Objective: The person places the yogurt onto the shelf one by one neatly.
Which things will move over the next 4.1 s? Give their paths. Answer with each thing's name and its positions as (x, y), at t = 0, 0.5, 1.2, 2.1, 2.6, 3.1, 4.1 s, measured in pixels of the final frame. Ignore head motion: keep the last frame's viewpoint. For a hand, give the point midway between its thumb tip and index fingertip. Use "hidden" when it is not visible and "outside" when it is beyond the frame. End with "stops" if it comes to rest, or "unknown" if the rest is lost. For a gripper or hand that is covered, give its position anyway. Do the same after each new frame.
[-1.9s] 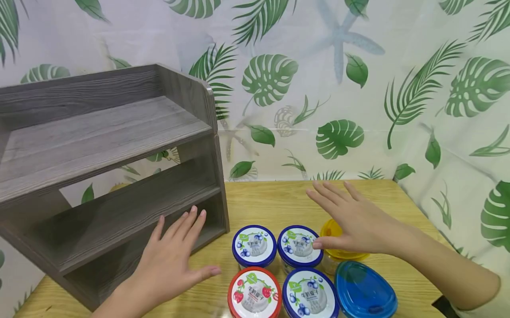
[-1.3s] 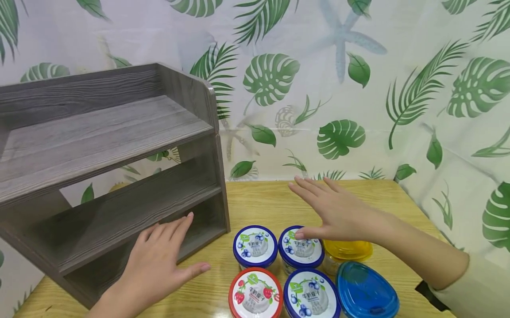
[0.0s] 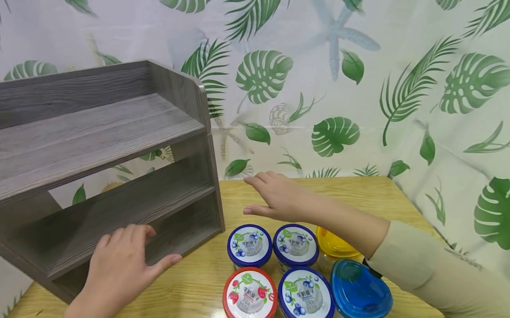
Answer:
left hand: (182, 240) (166, 242) (140, 240) (117, 246) (101, 248) (80, 255) unknown
right hand: (254, 192) (249, 191) (241, 182) (231, 178) (229, 175) (227, 173) (223, 166)

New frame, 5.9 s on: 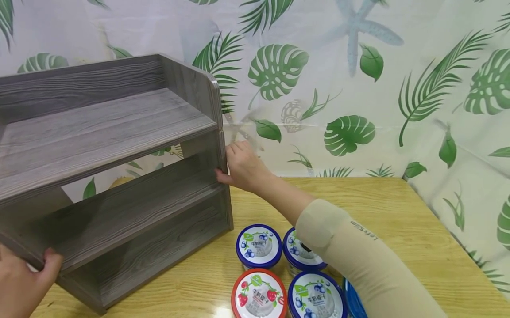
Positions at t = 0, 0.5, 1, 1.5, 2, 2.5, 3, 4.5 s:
gray wooden shelf: (119, 171) (120, 171) (127, 171) (135, 172) (142, 170) (148, 170) (154, 168) (167, 168)
left hand: (54, 238) (60, 237) (66, 234) (77, 233) (85, 235) (89, 235) (98, 230) (113, 226)
right hand: (233, 163) (234, 165) (240, 165) (247, 166) (254, 167) (258, 167) (261, 166) (276, 168)

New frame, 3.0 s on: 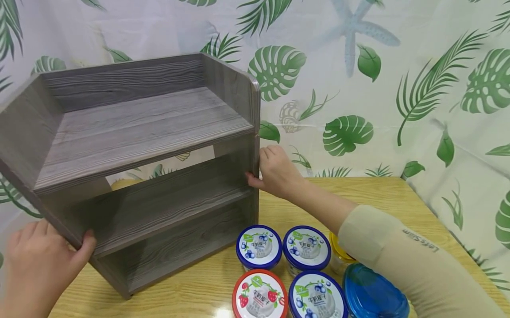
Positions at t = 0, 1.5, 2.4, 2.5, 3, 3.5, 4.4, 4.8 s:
gray wooden shelf: (152, 170) (166, 170) (179, 168) (181, 168) (188, 168) (196, 166) (203, 162) (207, 161)
left hand: (97, 233) (112, 229) (127, 221) (129, 220) (132, 217) (142, 210) (145, 202) (149, 198)
right hand: (260, 167) (275, 169) (285, 172) (286, 172) (290, 173) (298, 172) (301, 173) (304, 174)

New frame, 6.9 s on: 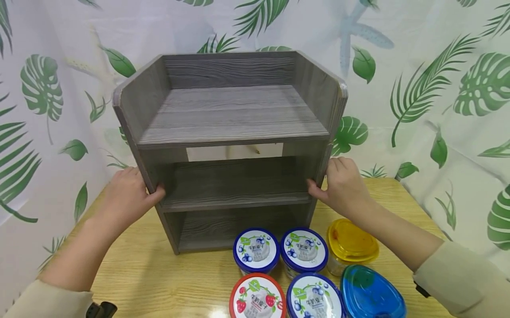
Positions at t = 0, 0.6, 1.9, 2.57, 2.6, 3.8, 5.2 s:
gray wooden shelf: (233, 157) (243, 156) (265, 154) (274, 154) (275, 154) (284, 154) (285, 154)
left hand: (172, 183) (181, 181) (202, 177) (211, 177) (211, 176) (220, 177) (220, 194)
right hand: (320, 175) (328, 175) (346, 171) (354, 171) (355, 171) (365, 178) (365, 175)

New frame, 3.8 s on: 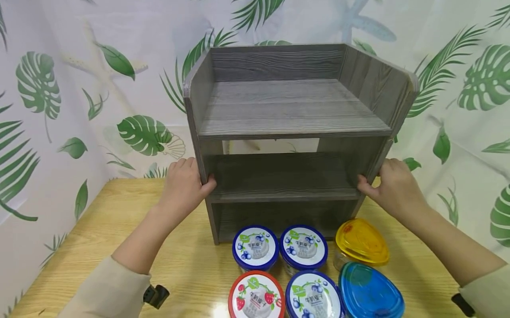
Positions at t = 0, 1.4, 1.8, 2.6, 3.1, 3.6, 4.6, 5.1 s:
left hand: (219, 175) (219, 192) (220, 200) (239, 244) (253, 282) (252, 302) (258, 307) (260, 309)

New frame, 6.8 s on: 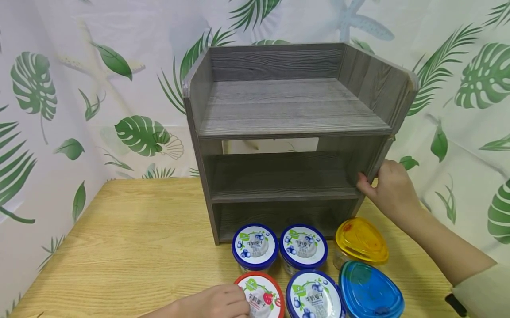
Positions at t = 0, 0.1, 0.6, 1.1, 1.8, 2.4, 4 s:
red-lidded strawberry yogurt cup: (257, 299) (256, 299) (255, 295) (256, 291) (259, 274) (255, 242) (305, 182)
left hand: (258, 312) (258, 312) (259, 310) (261, 306) (262, 291) (260, 260) (308, 200)

